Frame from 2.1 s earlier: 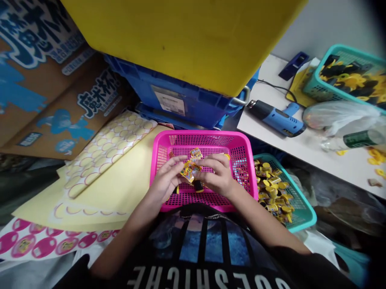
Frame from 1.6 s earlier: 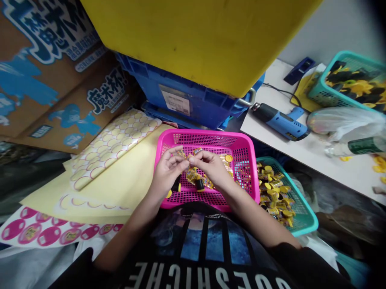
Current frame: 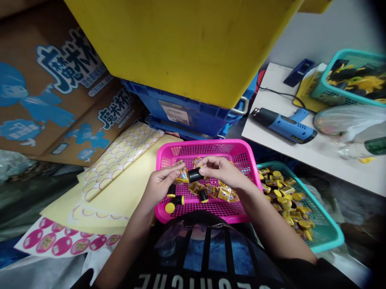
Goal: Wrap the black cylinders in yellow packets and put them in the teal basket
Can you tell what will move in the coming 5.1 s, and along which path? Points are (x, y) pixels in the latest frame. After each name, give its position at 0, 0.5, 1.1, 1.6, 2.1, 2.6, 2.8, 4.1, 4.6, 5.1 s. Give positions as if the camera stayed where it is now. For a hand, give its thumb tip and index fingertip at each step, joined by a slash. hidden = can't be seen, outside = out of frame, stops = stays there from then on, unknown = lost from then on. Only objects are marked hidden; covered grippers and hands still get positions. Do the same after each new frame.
black cylinder with yellow cap: (195, 175) (197, 173) (203, 170) (223, 159) (233, 161) (231, 153) (239, 157) (224, 156) (213, 164) (207, 166)
yellow printed packet sleeve: (182, 174) (183, 173) (184, 169) (188, 163) (193, 168) (181, 166) stops
yellow printed packet sleeve: hidden hidden hidden hidden hidden (202, 165) (202, 165) (195, 156) (198, 166) (202, 167)
left hand: (182, 170)/(184, 166) (185, 171)/(187, 165) (191, 163)/(192, 160) (199, 157)/(196, 153) (206, 166)/(201, 157) (203, 173)/(204, 168) (206, 168)/(204, 166) (190, 156)/(191, 153) (192, 164)/(195, 160) (206, 172)/(206, 161)
right hand: (198, 172)/(197, 169) (199, 168)/(199, 170) (207, 166)/(204, 165) (232, 158)/(227, 155) (245, 158)/(237, 152) (243, 151)/(236, 150) (247, 154)/(243, 154) (226, 144)/(222, 151) (219, 162)/(216, 153) (212, 172)/(212, 158)

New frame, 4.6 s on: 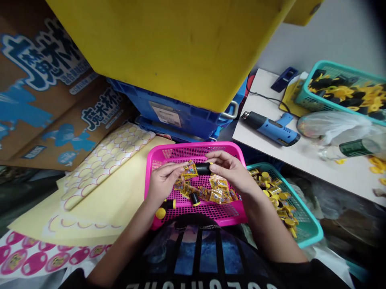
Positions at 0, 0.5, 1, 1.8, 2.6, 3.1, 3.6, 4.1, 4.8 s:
black cylinder with yellow cap: (203, 169) (199, 171) (201, 178) (218, 189) hidden hidden hidden hidden hidden
black cylinder with yellow cap: hidden hidden hidden hidden (165, 181) (165, 181) (165, 181) (165, 181) (175, 167)
yellow printed packet sleeve: (172, 169) (172, 169) (172, 169) (172, 169) (172, 169) (172, 169) (169, 166) (171, 163) (160, 169)
yellow printed packet sleeve: (189, 170) (193, 172) (195, 179) (212, 189) hidden hidden hidden hidden hidden
left hand: (183, 168)/(186, 164) (197, 176)/(196, 165) (206, 184)/(204, 172) (221, 196)/(222, 181) (173, 178)/(175, 173) (175, 208)/(178, 198) (167, 171)/(169, 163) (173, 169)/(167, 153) (159, 170)/(157, 163)
right hand: (209, 167)/(207, 157) (203, 177)/(203, 162) (209, 174)/(198, 170) (231, 184)/(217, 177) (300, 199)/(300, 195) (180, 181)/(181, 175) (174, 167)/(174, 167) (169, 166)/(176, 172) (172, 174)/(171, 165)

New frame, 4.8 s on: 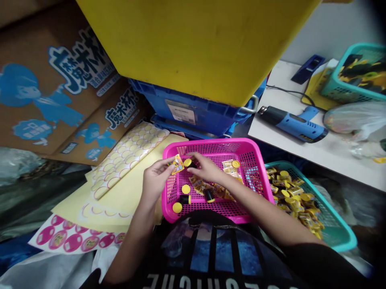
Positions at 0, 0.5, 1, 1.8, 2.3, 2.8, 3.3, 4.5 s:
black cylinder with yellow cap: (190, 163) (206, 158) (209, 166) (209, 160) (206, 169) (204, 171) hidden hidden
black cylinder with yellow cap: (209, 196) (209, 196) (209, 196) (209, 196) (209, 196) (209, 196) (209, 196) (224, 180)
yellow printed packet sleeve: (177, 165) (187, 164) (192, 161) (199, 164) (198, 171) (197, 171) hidden hidden
left hand: (177, 165)/(174, 158) (188, 165)/(185, 157) (193, 160)/(191, 157) (201, 164)/(198, 157) (216, 173)/(210, 162) (214, 174)/(207, 164) (213, 192)/(211, 176) (197, 180)/(199, 176)
right hand: (188, 169)/(186, 161) (213, 160)/(209, 152) (214, 160)/(209, 161) (215, 167)/(215, 154) (219, 163)/(206, 162) (225, 160)/(210, 163) (322, 198)/(309, 184) (225, 185)/(222, 176)

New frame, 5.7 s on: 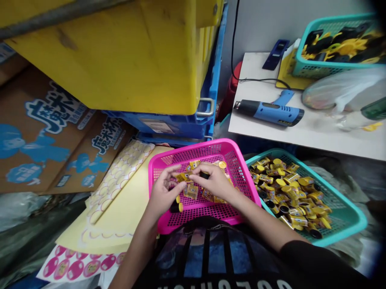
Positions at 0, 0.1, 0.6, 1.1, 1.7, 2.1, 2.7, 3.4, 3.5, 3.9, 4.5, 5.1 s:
black cylinder with yellow cap: (204, 174) (204, 173) (203, 168) (202, 167) (199, 172) (196, 173) (189, 181) (246, 177) hidden hidden hidden hidden
black cylinder with yellow cap: hidden hidden hidden hidden hidden hidden hidden hidden hidden hidden (174, 188) (168, 194)
yellow printed packet sleeve: (183, 177) (186, 182) (183, 174) (182, 173) (187, 180) (189, 177) (184, 183) (242, 178) hidden hidden hidden hidden
yellow printed packet sleeve: hidden hidden hidden hidden hidden hidden hidden hidden (192, 177) (192, 177) (184, 181) (172, 174)
left hand: (182, 182)/(183, 176) (179, 181)/(181, 183) (177, 175)/(180, 172) (179, 172)/(178, 168) (182, 178)/(184, 170) (186, 176)/(187, 169) (195, 184)/(191, 173) (201, 187)/(196, 168) (191, 193)/(190, 181) (186, 195)/(186, 182) (175, 182)/(178, 183) (170, 179)/(167, 168)
right hand: (190, 178)/(191, 180) (192, 178)/(189, 177) (186, 174)/(189, 177) (203, 164)/(199, 162) (202, 168)/(200, 165) (198, 174)/(199, 168) (195, 177)/(187, 176) (247, 186)/(242, 169) (290, 180)/(282, 173) (228, 174)/(226, 170) (185, 183)/(187, 186) (171, 173)/(178, 177)

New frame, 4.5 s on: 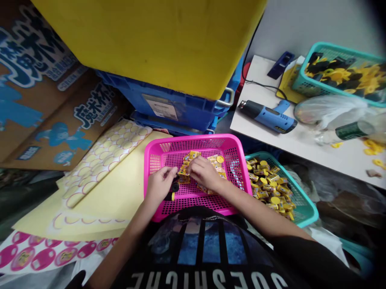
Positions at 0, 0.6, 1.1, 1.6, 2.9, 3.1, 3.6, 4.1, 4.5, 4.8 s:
black cylinder with yellow cap: (176, 176) (173, 180) (171, 175) (192, 152) (197, 171) (198, 172) (201, 174) (197, 172) (211, 168) (220, 163)
yellow printed packet sleeve: (185, 169) (178, 161) (164, 161) (176, 165) (191, 174) (189, 173) (192, 176) (191, 174) (205, 170) (213, 166)
left hand: (178, 169)/(178, 171) (179, 165)/(172, 153) (158, 162)/(159, 159) (171, 165)/(173, 161) (196, 171)/(193, 164) (203, 177)/(197, 166) (207, 180)/(203, 169) (208, 177)/(202, 167) (216, 178)/(216, 163) (221, 175)/(218, 160)
right hand: (186, 172)/(187, 175) (179, 159)/(184, 164) (175, 177)/(168, 177) (194, 160)/(197, 145) (202, 170)/(189, 162) (207, 165)/(187, 159) (208, 172)/(193, 164) (209, 167)/(187, 163) (222, 170)/(215, 157) (226, 168)/(225, 160)

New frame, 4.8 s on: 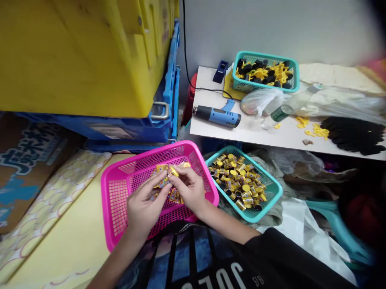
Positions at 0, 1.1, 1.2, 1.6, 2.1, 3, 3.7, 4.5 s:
black cylinder with yellow cap: hidden (141, 213) (140, 214) (135, 219) (135, 219) (125, 185) (148, 183) (189, 158)
yellow printed packet sleeve: (141, 198) (141, 198) (142, 194) (94, 195) (75, 207) (80, 202) (135, 190) (209, 145)
left hand: (170, 187)/(164, 172) (148, 216)/(149, 209) (149, 215)/(146, 208) (129, 190)/(125, 183) (117, 194)/(112, 185) (109, 195)/(121, 187) (150, 189)/(146, 176) (189, 164)/(182, 156)
right hand: (169, 179)/(171, 171) (150, 198)/(147, 196) (151, 196)/(151, 195) (128, 183)/(136, 184) (126, 185)/(128, 181) (134, 190)/(135, 177) (153, 191)/(154, 175) (191, 155)/(182, 154)

